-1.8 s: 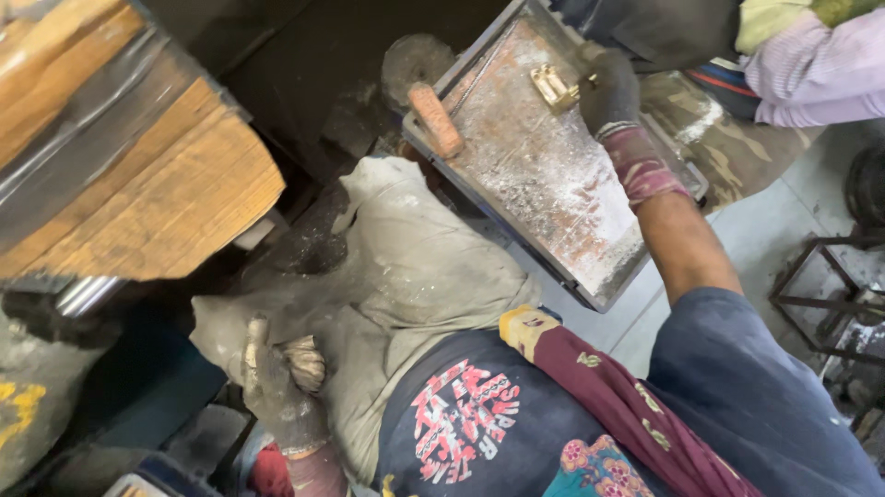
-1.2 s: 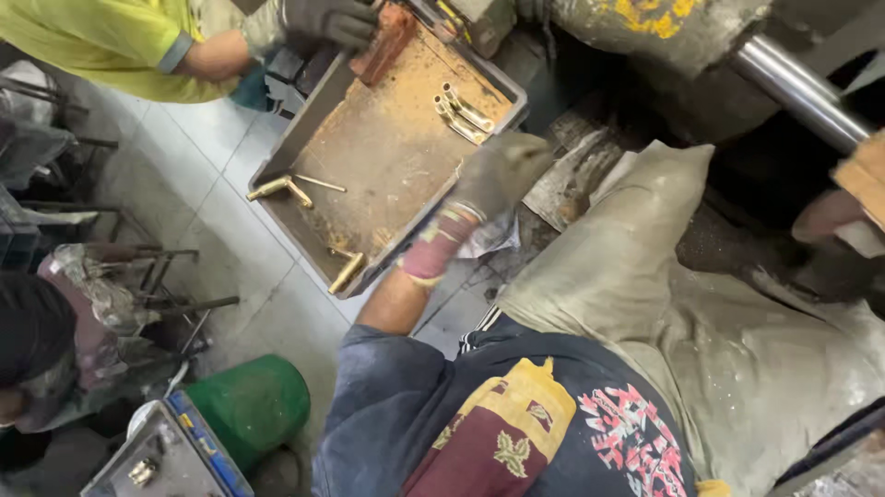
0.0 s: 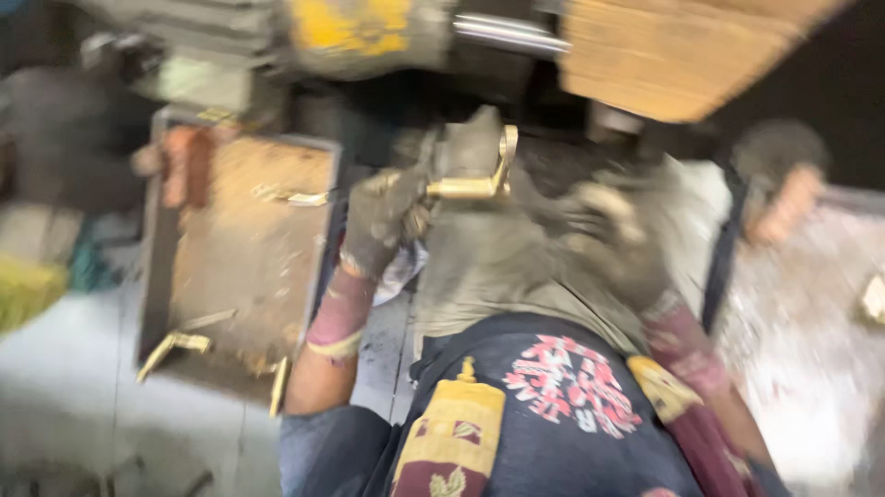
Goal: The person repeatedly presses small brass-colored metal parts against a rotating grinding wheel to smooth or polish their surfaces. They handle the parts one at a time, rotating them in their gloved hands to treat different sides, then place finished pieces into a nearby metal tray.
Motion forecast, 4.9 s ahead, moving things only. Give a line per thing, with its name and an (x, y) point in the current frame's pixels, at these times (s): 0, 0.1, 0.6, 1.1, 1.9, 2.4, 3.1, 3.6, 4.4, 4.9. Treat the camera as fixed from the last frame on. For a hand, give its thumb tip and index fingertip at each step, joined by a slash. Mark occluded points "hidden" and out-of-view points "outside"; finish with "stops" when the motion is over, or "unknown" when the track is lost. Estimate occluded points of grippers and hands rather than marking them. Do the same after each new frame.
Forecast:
brass lever handle: (489, 179) (551, 207) (594, 177) (582, 141) (586, 137) (583, 135) (579, 153) (644, 184) (601, 145) (618, 139)
left hand: (416, 176)/(422, 195) (467, 198)/(476, 211) (548, 177)/(565, 178) (545, 134)/(552, 136) (554, 134)/(559, 133) (553, 131)/(554, 139) (554, 181)/(566, 178) (581, 208)/(589, 194) (588, 142)/(587, 153) (599, 148)/(604, 155)
right hand: (574, 242)/(589, 196) (565, 241)/(572, 199) (616, 190)/(585, 186) (602, 146)/(580, 143) (601, 141)/(581, 141) (593, 145)/(579, 152) (599, 174)/(586, 166) (606, 206)/(615, 190) (597, 163)/(602, 157) (607, 149)/(612, 149)

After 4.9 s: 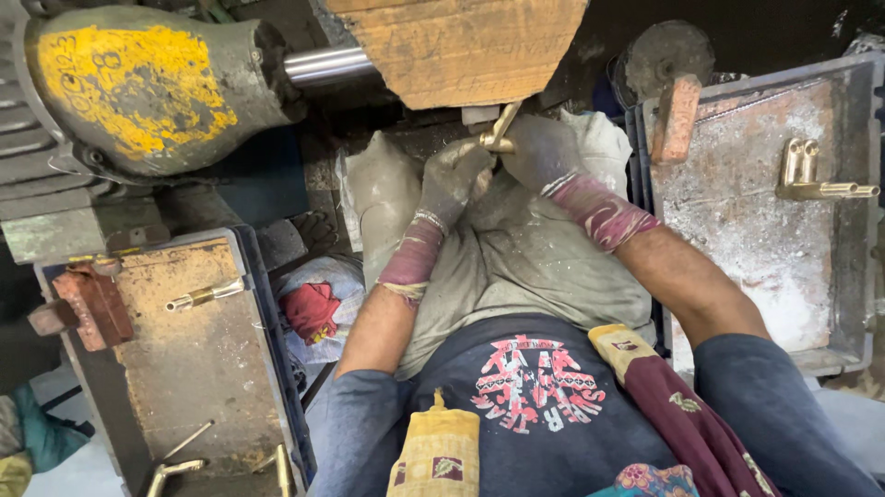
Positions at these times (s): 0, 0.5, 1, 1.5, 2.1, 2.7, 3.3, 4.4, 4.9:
brass lever handle: (501, 133) (494, 140) (493, 141) (504, 146) (500, 179) (486, 146) (473, 145) (487, 190) (496, 187)
reddish polishing compound bar: (676, 119) (676, 119) (676, 119) (676, 119) (682, 115) (554, 176) (497, 180) (671, 127) (671, 127)
left hand: (482, 152)/(491, 155) (479, 147)/(486, 159) (475, 142)/(482, 153) (490, 166)/(490, 167) (491, 190)/(485, 172) (473, 157)/(463, 145) (465, 153)/(464, 142) (477, 198)/(466, 164) (490, 189)/(481, 160)
right hand: (496, 144)/(502, 140) (493, 145)/(499, 137) (497, 151)/(515, 152) (501, 176)/(510, 148) (640, 135)/(697, 101) (534, 180)/(533, 160) (482, 172)/(485, 152) (570, 172)/(544, 171) (554, 204)/(516, 196)

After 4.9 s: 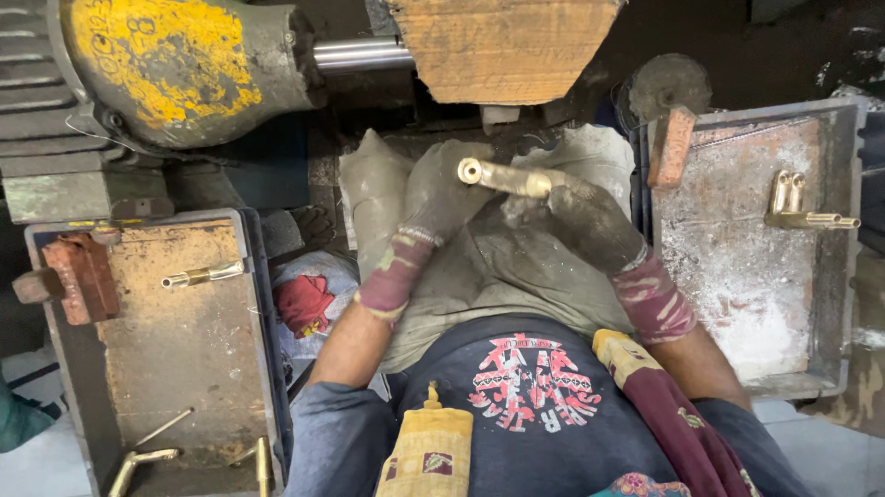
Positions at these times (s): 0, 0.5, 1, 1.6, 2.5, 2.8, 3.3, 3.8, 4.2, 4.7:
brass lever handle: (502, 178) (491, 145) (496, 144) (496, 144) (487, 143) (494, 140) (490, 143) (497, 142) (487, 144) (503, 142)
left hand: (495, 182)/(489, 153) (477, 164)/(471, 161) (496, 165)/(501, 153) (500, 159)/(502, 151) (492, 151)/(486, 154) (496, 150)/(494, 143) (489, 151)/(486, 150) (491, 155)/(485, 147) (486, 157)/(477, 151) (499, 160)/(491, 151)
right hand: (559, 195)/(521, 188) (526, 152)/(512, 146) (524, 157)/(516, 143) (525, 149)/(516, 140) (508, 142)/(499, 146) (519, 146)/(507, 142) (515, 145)/(505, 151) (528, 146)/(514, 143) (518, 146)/(508, 156) (537, 145)/(520, 148)

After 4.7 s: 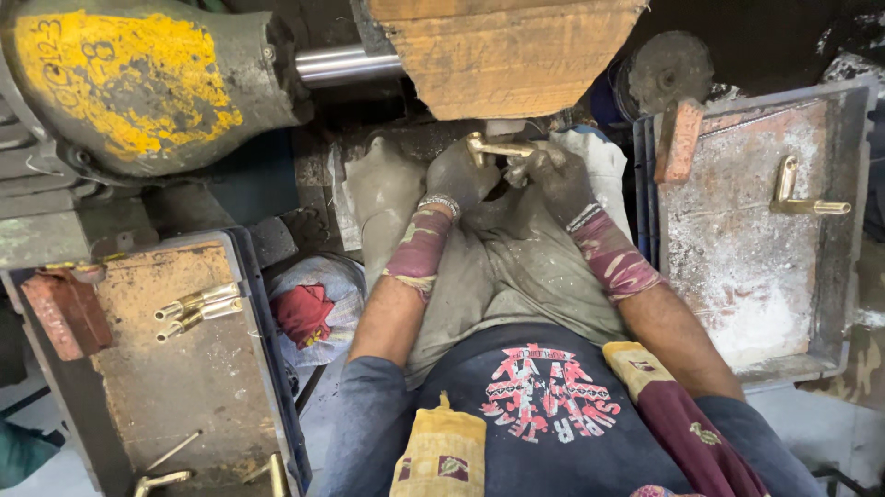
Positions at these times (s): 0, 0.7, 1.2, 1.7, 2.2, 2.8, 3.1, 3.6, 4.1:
brass lever handle: (499, 148) (496, 149) (494, 149) (491, 149) (484, 149) (500, 216) (494, 226) (490, 215) (482, 156)
left hand: (495, 165)/(486, 155) (492, 167)/(483, 156) (491, 168)/(481, 156) (493, 171)/(481, 149) (487, 182)/(480, 174) (492, 191)/(502, 170) (496, 200)/(507, 178) (510, 198)/(502, 179) (497, 159)/(497, 144)
right hand: (535, 152)/(517, 155) (531, 153)/(514, 162) (534, 155)/(525, 155) (526, 149)/(538, 150) (513, 149)/(502, 161) (521, 278)/(504, 252) (512, 287)/(499, 262) (511, 266)/(508, 236) (501, 179)/(498, 161)

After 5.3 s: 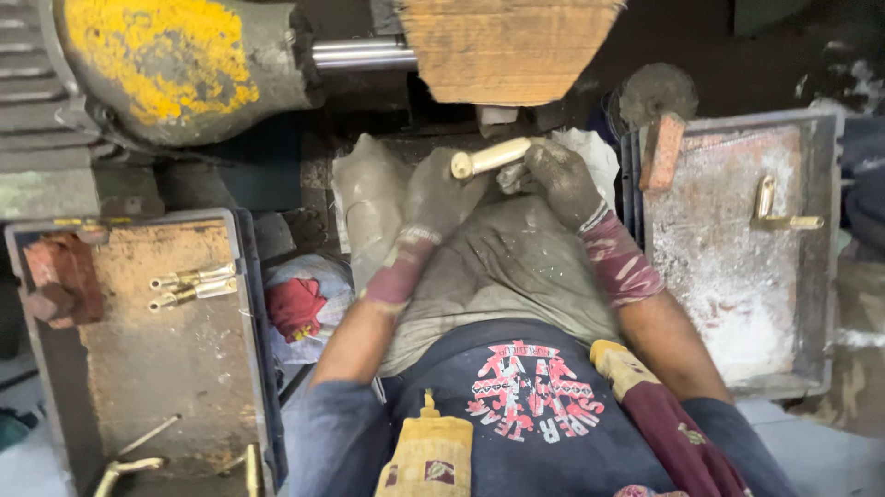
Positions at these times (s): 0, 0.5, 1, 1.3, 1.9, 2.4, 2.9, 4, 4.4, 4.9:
reddish polishing compound bar: (662, 152) (662, 152) (662, 152) (662, 152) (662, 152) (672, 156) (667, 180) (516, 193) (510, 194) (551, 164)
left hand: (477, 175)/(466, 166) (472, 181)/(464, 169) (479, 187)/(467, 183) (482, 183)/(471, 180) (484, 174)/(472, 161) (496, 185)/(485, 167) (486, 188)/(474, 172) (476, 167)/(466, 159) (476, 168)/(466, 158) (494, 180)/(479, 169)
right hand: (526, 151)/(504, 155) (499, 158)/(487, 160) (491, 152)/(477, 152) (488, 147)/(474, 146) (493, 146)/(479, 145) (638, 167)/(663, 154) (697, 160)/(674, 144) (520, 175)/(506, 181) (506, 182)/(496, 167) (531, 168)/(573, 132)

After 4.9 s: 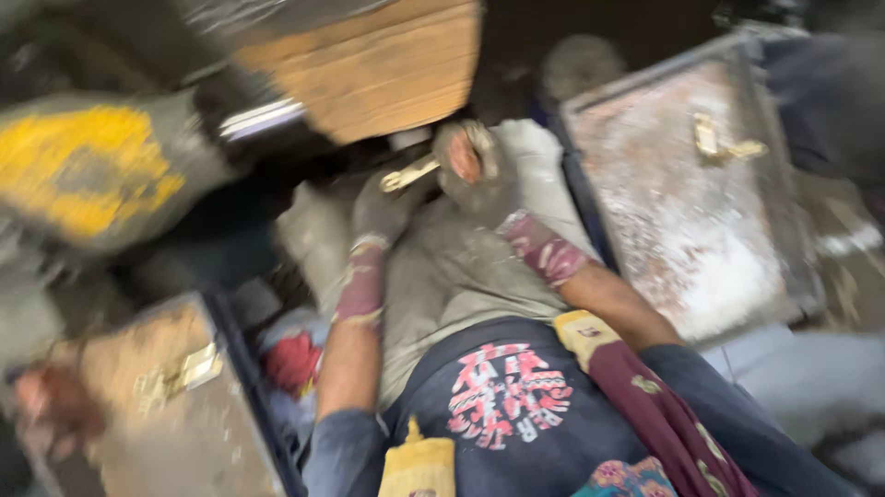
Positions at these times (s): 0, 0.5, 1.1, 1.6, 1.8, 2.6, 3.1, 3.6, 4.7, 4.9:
brass lever handle: (411, 173) (434, 178) (466, 206) (427, 220) (429, 187) (417, 165) (412, 163) (418, 159) (410, 167) (411, 164)
reddish polishing compound bar: (465, 159) (584, 107) (584, 115) stops
left hand: (423, 187)/(408, 180) (448, 220)/(439, 208) (372, 283)/(315, 257) (357, 188)/(377, 167) (403, 188)/(373, 159) (390, 176)/(371, 152) (399, 184)/(372, 171) (403, 178)/(383, 173) (392, 199)/(391, 196) (393, 190)/(389, 188)
right hand: (446, 168)/(474, 123) (556, 116)/(588, 88) (456, 251)/(447, 232) (447, 249)/(438, 215) (440, 208)/(436, 172) (422, 190)/(432, 194) (405, 186)/(400, 168) (418, 180)/(420, 175) (414, 180)/(416, 160) (414, 182)/(417, 159)

